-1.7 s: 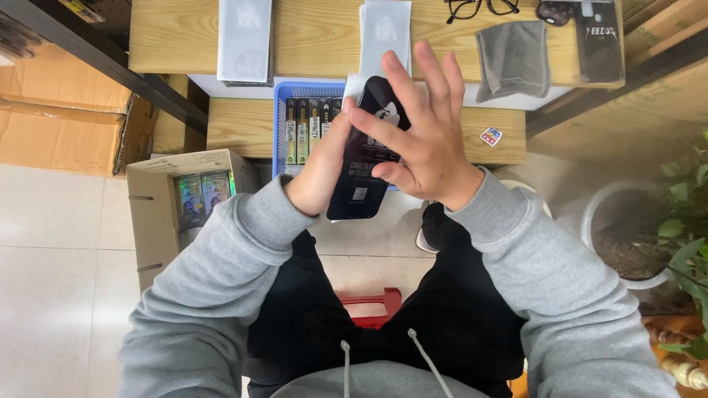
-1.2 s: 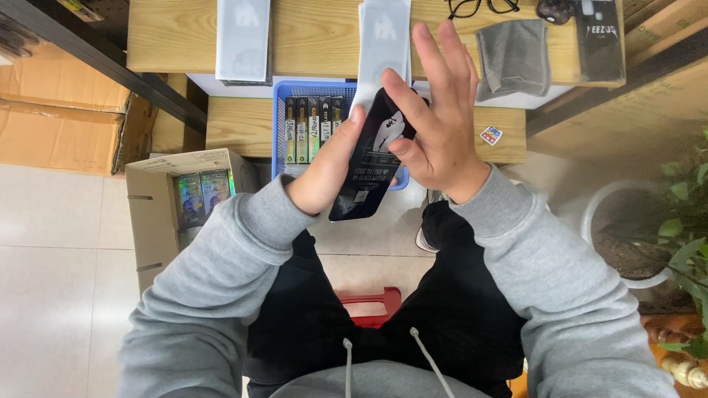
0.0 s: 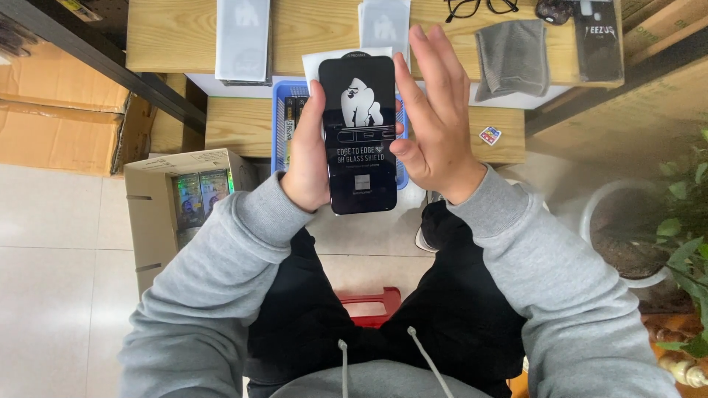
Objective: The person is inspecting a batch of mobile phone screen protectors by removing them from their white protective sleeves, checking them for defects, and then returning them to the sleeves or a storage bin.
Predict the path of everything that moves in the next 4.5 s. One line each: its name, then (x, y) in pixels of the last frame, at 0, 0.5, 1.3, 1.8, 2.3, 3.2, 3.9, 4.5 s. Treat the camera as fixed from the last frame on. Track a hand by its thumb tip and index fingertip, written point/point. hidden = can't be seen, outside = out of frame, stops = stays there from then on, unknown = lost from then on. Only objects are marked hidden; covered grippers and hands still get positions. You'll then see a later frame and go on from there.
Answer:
black glass screen protector with gorilla print: (358, 133) (330, 117) (292, 96) (300, 98) (290, 100) (337, 117) (380, 146) (347, 116)
white protective sleeve: (314, 66) (275, 56) (224, 59) (285, 121) (313, 158) (317, 118) (362, 133) (328, 123)
left hand: (311, 83)/(390, 99) (274, 67)/(357, 64) (222, 67)/(293, 42) (230, 66)/(293, 49) (219, 67)/(291, 53) (302, 78)/(313, 40) (390, 142)/(388, 73) (335, 82)/(345, 81)
right hand: (401, 150)/(394, 56) (390, 171)/(362, 94) (386, 220)/(346, 157) (367, 219)/(327, 166) (386, 201)/(357, 132) (371, 220)/(330, 165) (411, 164)/(382, 98) (365, 229)/(330, 173)

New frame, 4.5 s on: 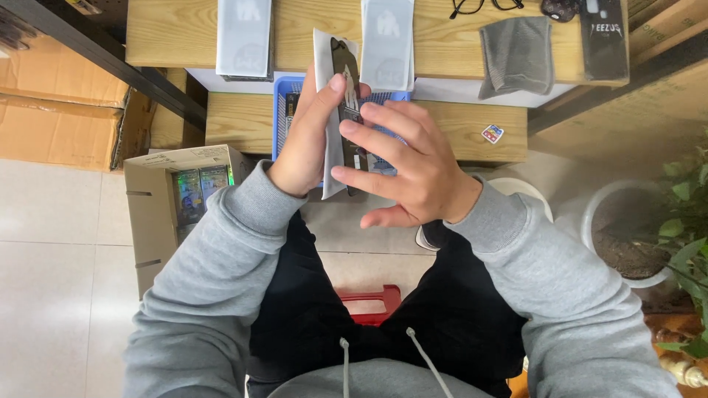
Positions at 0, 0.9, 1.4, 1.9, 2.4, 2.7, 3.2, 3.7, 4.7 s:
black glass screen protector with gorilla print: (350, 113) (381, 139) (385, 130) (409, 127) (417, 130) (422, 132) (419, 143) (388, 152) (376, 167)
white protective sleeve: (331, 119) (368, 131) (369, 119) (342, 105) stops
left hand: (339, 78)/(348, 78) (398, 144)/(390, 70) (405, 147)/(377, 62) (366, 99)/(344, 48) (365, 96)/(355, 59) (358, 92)/(350, 68) (358, 90)/(352, 69) (353, 87)/(351, 62) (357, 89)/(353, 60)
right hand: (368, 227)/(332, 171) (417, 133)/(393, 75) (394, 114)/(386, 59) (460, 64)/(415, 39) (463, 68)/(394, 51) (472, 75)/(397, 56) (467, 95)/(395, 71) (397, 194)/(381, 101) (354, 210)/(361, 150)

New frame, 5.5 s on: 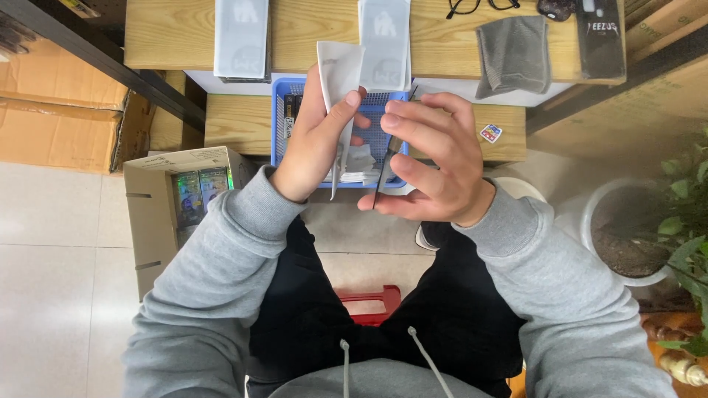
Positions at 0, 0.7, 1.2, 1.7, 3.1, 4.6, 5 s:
black glass screen protector with gorilla print: (394, 146) (436, 146) (429, 133) (428, 133) (415, 138) (413, 139) (412, 144)
white protective sleeve: (341, 105) (355, 108) (368, 124) (367, 122) (362, 114) (367, 119) (367, 124)
left hand: (356, 95)/(351, 72) (369, 110)/(369, 71) (387, 134)/(394, 87) (366, 106)/(376, 123) (364, 104)/(339, 137) (372, 117)/(365, 135) (374, 118)/(357, 141)
right hand: (362, 211)/(393, 162) (483, 111)/(445, 50) (455, 110)/(450, 44) (455, 114)/(447, 48) (422, 145)/(431, 65) (416, 153)/(424, 70) (413, 165)/(423, 77)

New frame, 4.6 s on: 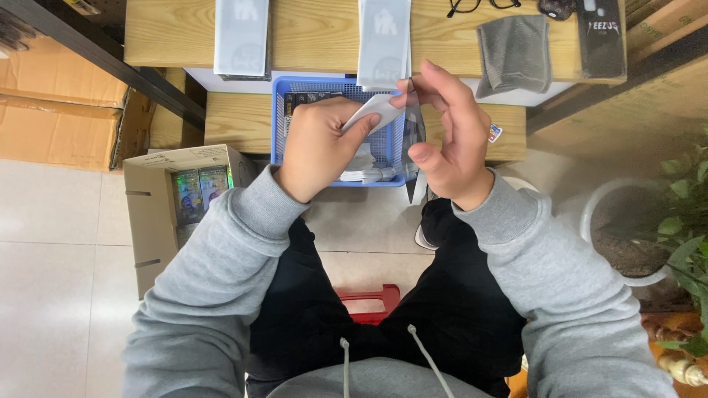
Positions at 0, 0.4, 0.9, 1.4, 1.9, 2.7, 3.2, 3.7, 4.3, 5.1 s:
black glass screen protector with gorilla print: (414, 137) (413, 142) (407, 144) (423, 135) (419, 145) (443, 85) (439, 88) (436, 87) (441, 87) (430, 92)
white protective sleeve: (367, 117) (367, 122) (370, 136) (374, 142) (363, 153) (369, 139) (367, 128) (363, 127) (374, 127) (371, 131)
left hand: (373, 115)/(366, 133) (375, 116)/(357, 139) (384, 129)/(374, 140) (384, 136)/(370, 147) (377, 112)/(378, 122) (377, 123)/(372, 130) (375, 117)/(371, 127) (378, 120)/(376, 120) (385, 125)/(382, 123) (388, 128)/(381, 128)
right hand: (416, 151)/(425, 68) (414, 162)/(424, 74) (392, 160)/(422, 65) (406, 143)/(473, 44) (425, 142)/(447, 49) (532, 44)/(506, 22) (533, 43)/(499, 29) (523, 42)/(496, 33) (495, 41)/(490, 39) (469, 50)/(475, 46)

